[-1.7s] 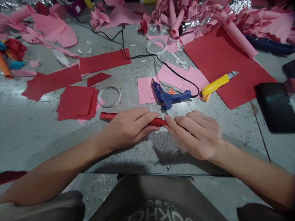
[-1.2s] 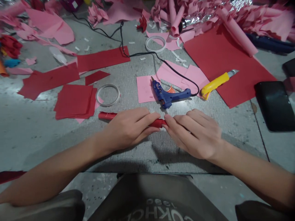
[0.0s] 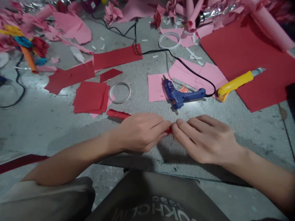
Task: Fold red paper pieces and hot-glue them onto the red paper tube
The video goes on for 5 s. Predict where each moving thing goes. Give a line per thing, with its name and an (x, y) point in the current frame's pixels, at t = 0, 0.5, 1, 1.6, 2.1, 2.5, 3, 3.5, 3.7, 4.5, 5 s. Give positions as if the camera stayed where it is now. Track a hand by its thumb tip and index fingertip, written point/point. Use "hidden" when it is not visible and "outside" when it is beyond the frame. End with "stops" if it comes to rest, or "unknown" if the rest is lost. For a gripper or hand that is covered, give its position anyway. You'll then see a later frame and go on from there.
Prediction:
red paper tube: (139, 122) (138, 120) (135, 116) (133, 110) (136, 112) (135, 115) stops
small red paper strip: (170, 130) (171, 131) (172, 124) (185, 122) (178, 134) (178, 127) (174, 124) stops
left hand: (167, 134)/(166, 129) (166, 134)/(169, 128) (163, 125)/(165, 118) (161, 121)/(167, 107) (161, 124)/(162, 119) (163, 126)/(164, 121) (164, 128)/(166, 121) (164, 128)/(167, 122) (165, 128)/(168, 122) (164, 127)/(167, 119) (165, 126)/(165, 120)
right hand: (175, 131)/(176, 129) (175, 136)/(173, 130) (175, 127)/(171, 117) (202, 120)/(181, 128) (181, 150)/(173, 146) (175, 133)/(174, 130) (178, 129)/(174, 134) (180, 129)/(172, 133) (181, 131)/(171, 135) (180, 131)/(174, 131) (175, 130)/(172, 130)

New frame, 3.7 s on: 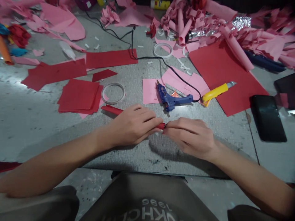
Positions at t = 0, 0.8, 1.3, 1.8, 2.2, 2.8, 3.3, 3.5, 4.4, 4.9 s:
red paper tube: (133, 117) (131, 116) (132, 116) (130, 116) (128, 117) (128, 113) (126, 111) (126, 111) (147, 95) (144, 90)
small red paper strip: (165, 125) (168, 124) (167, 125) (165, 123) (163, 126) (162, 119) (164, 121) (165, 126) (160, 127) (159, 117)
blue hot glue gun: (171, 100) (171, 100) (171, 100) (171, 100) (176, 102) stops
left hand: (158, 129)/(160, 123) (158, 127)/(159, 120) (158, 127)/(158, 122) (157, 127)/(156, 120) (157, 129)/(157, 123) (157, 123)/(156, 119) (154, 119)/(154, 115) (150, 118)/(156, 114) (149, 118)/(161, 114) (158, 122)/(155, 125)
right hand: (172, 131)/(164, 135) (171, 131)/(167, 131) (167, 130)/(164, 130) (186, 110)/(171, 98) (188, 107)/(177, 94) (166, 130)/(163, 124) (167, 128)/(166, 127) (167, 135)/(167, 135) (163, 132)/(163, 133) (189, 109)/(175, 98)

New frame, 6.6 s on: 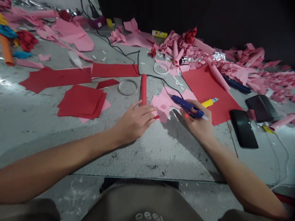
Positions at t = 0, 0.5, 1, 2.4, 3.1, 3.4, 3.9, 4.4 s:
small red paper strip: (156, 117) (152, 110) (147, 103) (155, 112) stops
blue hot glue gun: (187, 106) (187, 114) (180, 123) (178, 128) stops
left hand: (153, 120)/(155, 119) (153, 114)/(151, 119) (149, 107)/(150, 112) (155, 116)/(154, 121) stops
right hand: (182, 111)/(183, 108) (175, 118)/(179, 121) (169, 127)/(179, 130) (172, 130)/(184, 134) stops

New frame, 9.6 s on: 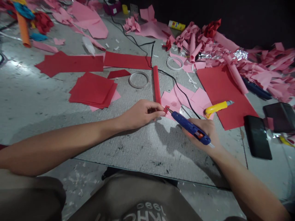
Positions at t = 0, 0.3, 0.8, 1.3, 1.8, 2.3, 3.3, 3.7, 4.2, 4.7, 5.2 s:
red paper tube: (157, 88) (157, 88) (157, 88) (157, 88) (157, 88) (158, 88) (164, 95) (167, 94) (158, 97) (152, 103) (147, 107)
small red paper strip: (166, 109) (167, 109) (166, 109) (166, 109) (166, 109) (166, 109) (173, 119) (179, 116) (179, 117) (182, 116) (182, 115)
blue hot glue gun: (190, 127) (190, 127) (189, 127) (190, 127) (193, 124) (190, 112) (182, 109) stops
grayish tape ring: (139, 79) (139, 79) (139, 79) (139, 79) (139, 79) (139, 79) (139, 79) (139, 79) (139, 79) (130, 85) (129, 85)
left hand: (166, 114)/(164, 118) (167, 114)/(164, 118) (166, 113)/(164, 118) (166, 114)/(163, 119) (166, 114)/(164, 118) (165, 114)/(163, 117) (170, 118)/(168, 120) (161, 115)/(175, 109) (164, 114)/(170, 113) stops
right hand: (182, 129)/(192, 135) (181, 128)/(192, 135) (181, 129)/(193, 135) (182, 129)/(192, 135) (184, 126)/(193, 134) (186, 120)/(189, 119) (172, 123)/(173, 122) (178, 120)/(178, 119) (178, 121)/(178, 121) (184, 121)/(182, 118) (186, 117)/(184, 116)

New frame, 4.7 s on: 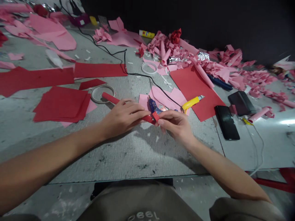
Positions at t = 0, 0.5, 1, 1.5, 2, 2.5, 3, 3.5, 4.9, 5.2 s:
red paper tube: (129, 108) (124, 113) (124, 114) (124, 114) (125, 114) (126, 113) (126, 114) (122, 113) (117, 117) (117, 116)
small red paper strip: (156, 117) (156, 115) (155, 119) (154, 120) (154, 120) (154, 120) (153, 121) (154, 121) (153, 123) (150, 121)
left hand: (143, 119)/(149, 116) (145, 121)/(148, 115) (145, 121)/(147, 114) (146, 121)/(147, 116) (146, 121)/(147, 116) (145, 122)/(148, 116) (145, 123)/(149, 117) (144, 122)/(149, 117) (145, 126)/(148, 123) (144, 124)/(148, 120)
right hand: (158, 121)/(157, 118) (160, 117)/(159, 116) (158, 121)/(157, 122) (158, 122)/(156, 123) (158, 122)/(156, 124) (158, 124)/(155, 124) (156, 126)/(153, 125) (155, 123)/(154, 120) (157, 126)/(148, 121) (156, 129)/(152, 124)

